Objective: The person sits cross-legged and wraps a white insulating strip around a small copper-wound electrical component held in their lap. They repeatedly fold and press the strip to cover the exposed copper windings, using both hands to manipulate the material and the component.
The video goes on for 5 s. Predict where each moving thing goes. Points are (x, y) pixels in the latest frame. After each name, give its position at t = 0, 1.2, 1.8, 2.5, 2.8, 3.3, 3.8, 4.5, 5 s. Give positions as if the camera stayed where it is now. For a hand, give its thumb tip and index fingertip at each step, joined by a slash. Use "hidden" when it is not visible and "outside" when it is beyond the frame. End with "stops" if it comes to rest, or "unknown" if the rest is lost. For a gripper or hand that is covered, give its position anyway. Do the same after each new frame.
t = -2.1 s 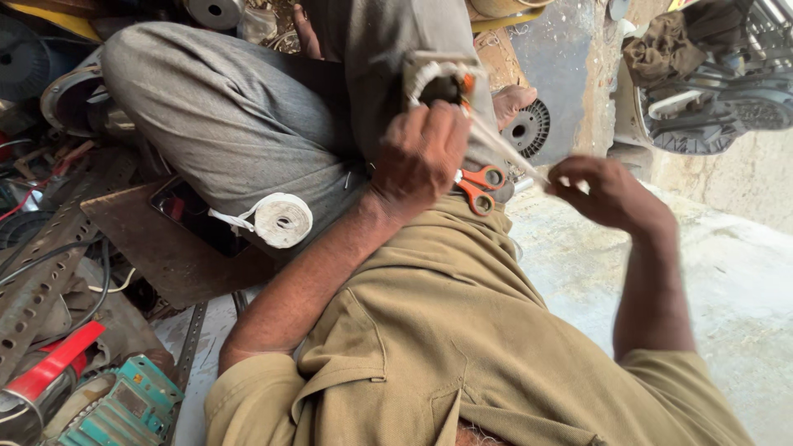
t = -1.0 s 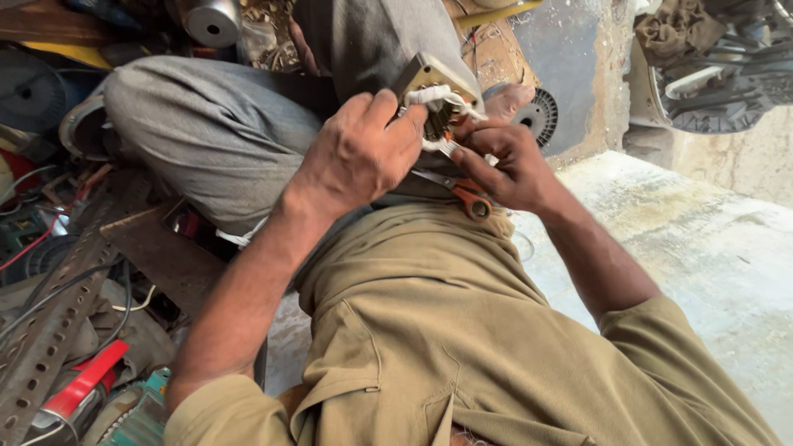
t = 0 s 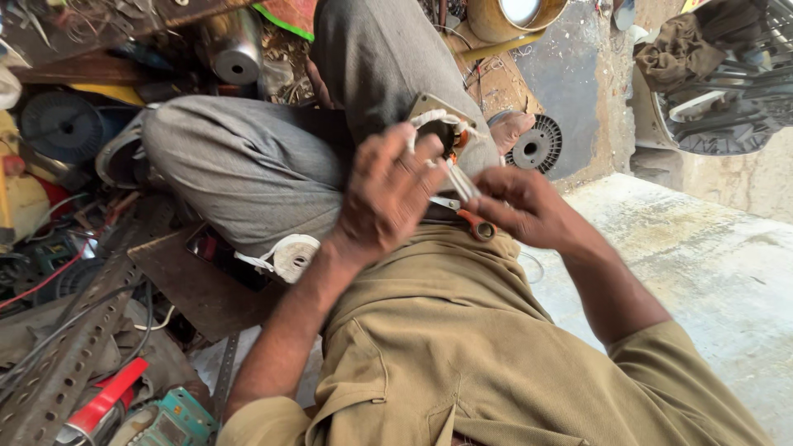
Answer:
copper-wound square motor stator: (440, 134) (428, 139) (428, 139) (428, 139) (428, 139) (421, 135) (435, 138) (418, 136) (416, 136)
white insulating strip: (460, 181) (433, 194) (440, 192) (438, 189) (413, 195) (403, 198) (422, 206) (432, 195) (425, 173)
left hand: (432, 187)/(443, 164) (432, 193)/(426, 183) (434, 199)/(435, 186) (435, 196)/(432, 187) (386, 168)/(384, 169) (398, 137)/(403, 137) (427, 141)/(432, 138) (431, 178)/(428, 173) (426, 209)/(432, 204)
right hand: (472, 204)/(465, 205) (446, 214)/(447, 178) (441, 185)/(439, 179) (453, 189)/(449, 182) (442, 206)/(446, 176) (430, 195)/(419, 185) (451, 188)/(445, 191) (443, 180)/(451, 177) (437, 189)/(432, 173)

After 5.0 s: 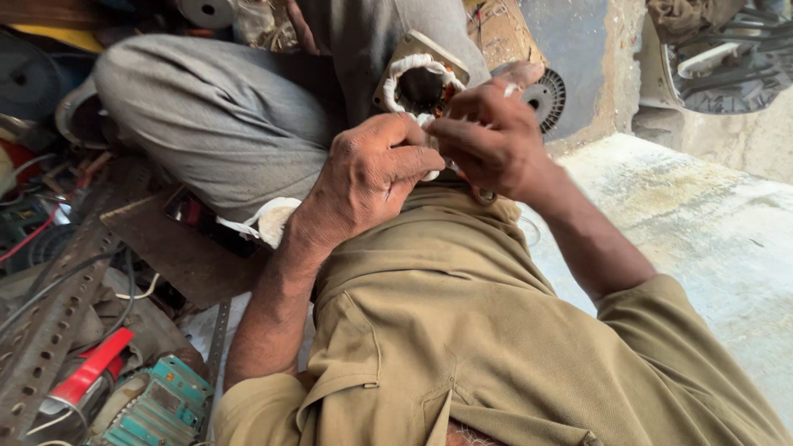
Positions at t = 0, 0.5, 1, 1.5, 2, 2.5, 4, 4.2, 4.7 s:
copper-wound square motor stator: (421, 84) (429, 82) (423, 83) (427, 88) (428, 79) (422, 82) (439, 86) stops
white insulating strip: (429, 128) (427, 133) (426, 120) (425, 122) (418, 90) (416, 86) (456, 126) (468, 111) (468, 92)
left hand: (431, 169)/(438, 163) (459, 175)/(410, 85) (448, 159)/(434, 127) (444, 147)/(433, 128) (410, 100)/(391, 86) (437, 129)/(437, 104) (454, 126)/(450, 94) (423, 143)/(413, 93) (388, 100)/(410, 69)
right hand: (441, 146)/(437, 128) (446, 143)/(454, 134) (445, 139)/(451, 133) (452, 128)/(459, 122) (443, 123)/(434, 105) (454, 130)/(464, 111) (494, 93)/(494, 134) (460, 121)/(460, 126) (452, 99)/(471, 125)

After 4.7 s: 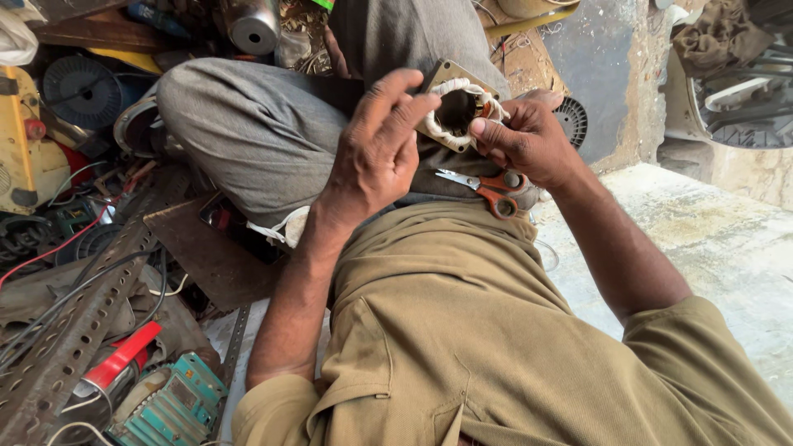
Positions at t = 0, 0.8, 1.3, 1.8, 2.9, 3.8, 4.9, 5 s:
white insulating strip: (489, 118) (486, 122) (481, 144) (485, 144) (535, 178) (495, 189) (456, 158) (457, 157)
left hand: (413, 122)/(435, 95) (407, 177)/(411, 174) (455, 178)/(462, 167) (423, 163)/(422, 151) (524, 203)/(543, 146) (500, 191)/(507, 175) (470, 108)/(467, 104) (475, 107)/(466, 103)
right hand: (473, 124)/(491, 149) (476, 123)/(489, 147) (510, 109)/(509, 132) (486, 130)/(489, 136) (552, 183)/(544, 171) (499, 179)/(498, 182) (495, 110)/(496, 94) (502, 104)/(500, 98)

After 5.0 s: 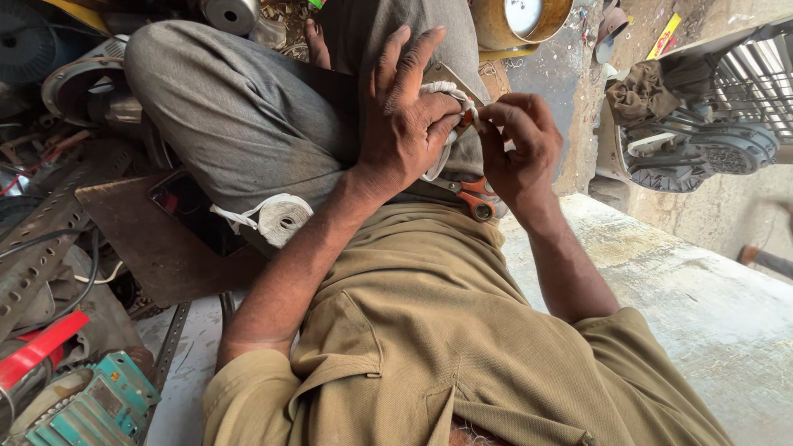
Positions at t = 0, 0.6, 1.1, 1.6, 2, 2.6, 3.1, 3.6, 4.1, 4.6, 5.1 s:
copper-wound square motor stator: (446, 109) (446, 111) (451, 103) (453, 104) (450, 104) (463, 112) (450, 110) (447, 108) (443, 105) (437, 111) (442, 114)
white insulating strip: (440, 161) (459, 142) (450, 116) (463, 111) (538, 131) (476, 166) (470, 184) (449, 155) (482, 196) (471, 203) (482, 199)
left hand: (461, 117)/(453, 111) (470, 154)/(453, 146) (458, 149)/(455, 131) (459, 143)/(445, 137) (463, 148)/(451, 115) (441, 125)/(481, 74) (460, 181)/(474, 163) (454, 210)/(440, 200) (477, 151)/(509, 113) (451, 121)/(463, 101) (460, 136)/(483, 109)
right hand: (484, 117)/(484, 111) (446, 158)/(452, 137) (457, 127)/(474, 113) (506, 111)/(507, 113) (585, 149)/(589, 140) (497, 170)/(498, 170) (478, 209)/(470, 200) (484, 141)/(495, 122) (451, 132)/(487, 55) (445, 160)/(480, 60) (544, 109)/(544, 95)

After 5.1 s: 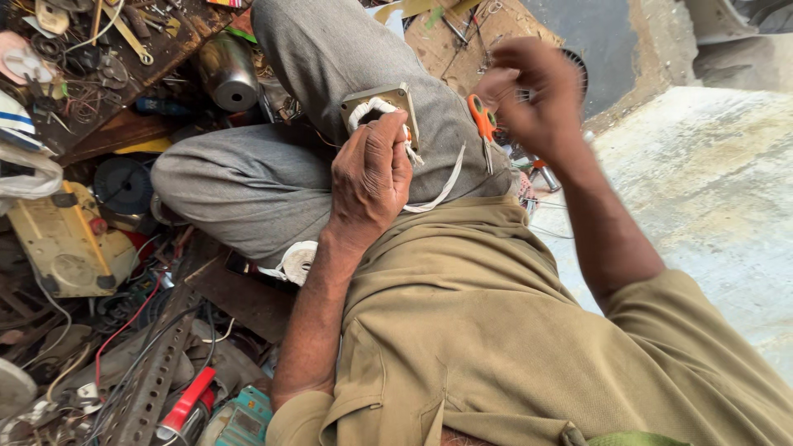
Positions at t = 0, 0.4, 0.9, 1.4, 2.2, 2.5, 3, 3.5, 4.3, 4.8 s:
white insulating strip: (444, 192) (443, 186) (440, 174) (438, 180) (435, 185) (432, 185) (425, 210) (428, 193) stops
orange-handled scissors: (483, 126) (472, 109) outside outside outside outside hidden hidden hidden hidden
left hand: (401, 138)/(397, 110) (404, 141)/(405, 100) (412, 139)/(409, 87) (413, 140)/(413, 92) (401, 133)/(403, 93) (397, 129)/(397, 90) (402, 142)/(396, 109) (394, 145)/(383, 116) (408, 152)/(407, 124) (407, 150)/(403, 120)
right hand: (484, 65)/(485, 45) (457, 106)/(466, 63) outside unknown

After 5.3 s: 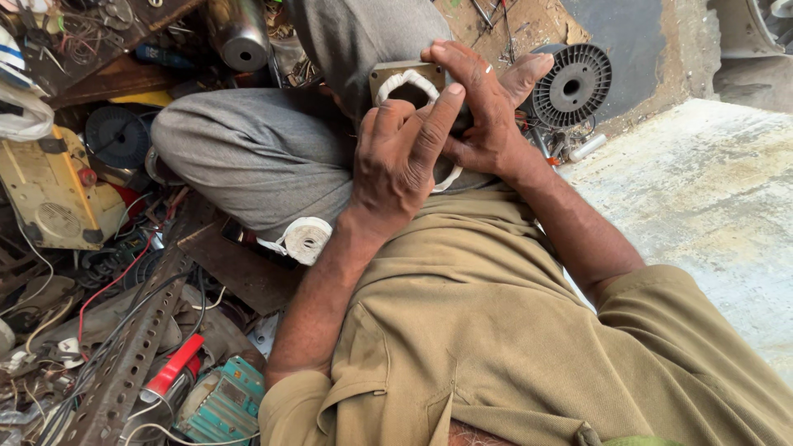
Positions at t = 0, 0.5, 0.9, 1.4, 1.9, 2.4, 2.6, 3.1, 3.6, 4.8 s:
white insulating strip: (449, 180) (446, 180) (447, 184) (446, 186) (443, 188) (425, 163) (425, 179) (450, 174) (447, 176) (437, 138)
left hand: (432, 132)/(438, 98) (426, 117)/(429, 89) (425, 133)/(416, 98) (429, 136)/(417, 128) (410, 148)/(412, 146) (423, 203)/(426, 204) (437, 238)/(455, 223) (478, 253)/(471, 240) (478, 260)/(458, 251) (440, 167)/(442, 149)
right hand: (423, 131)/(439, 49) (422, 137)/(441, 48) (428, 143)/(451, 51) (454, 113)/(467, 78) (506, 54)/(492, 36) (475, 59)/(471, 55) (465, 103)/(443, 99) (440, 129)/(433, 111) (441, 137)/(425, 128) (464, 153)/(470, 160)

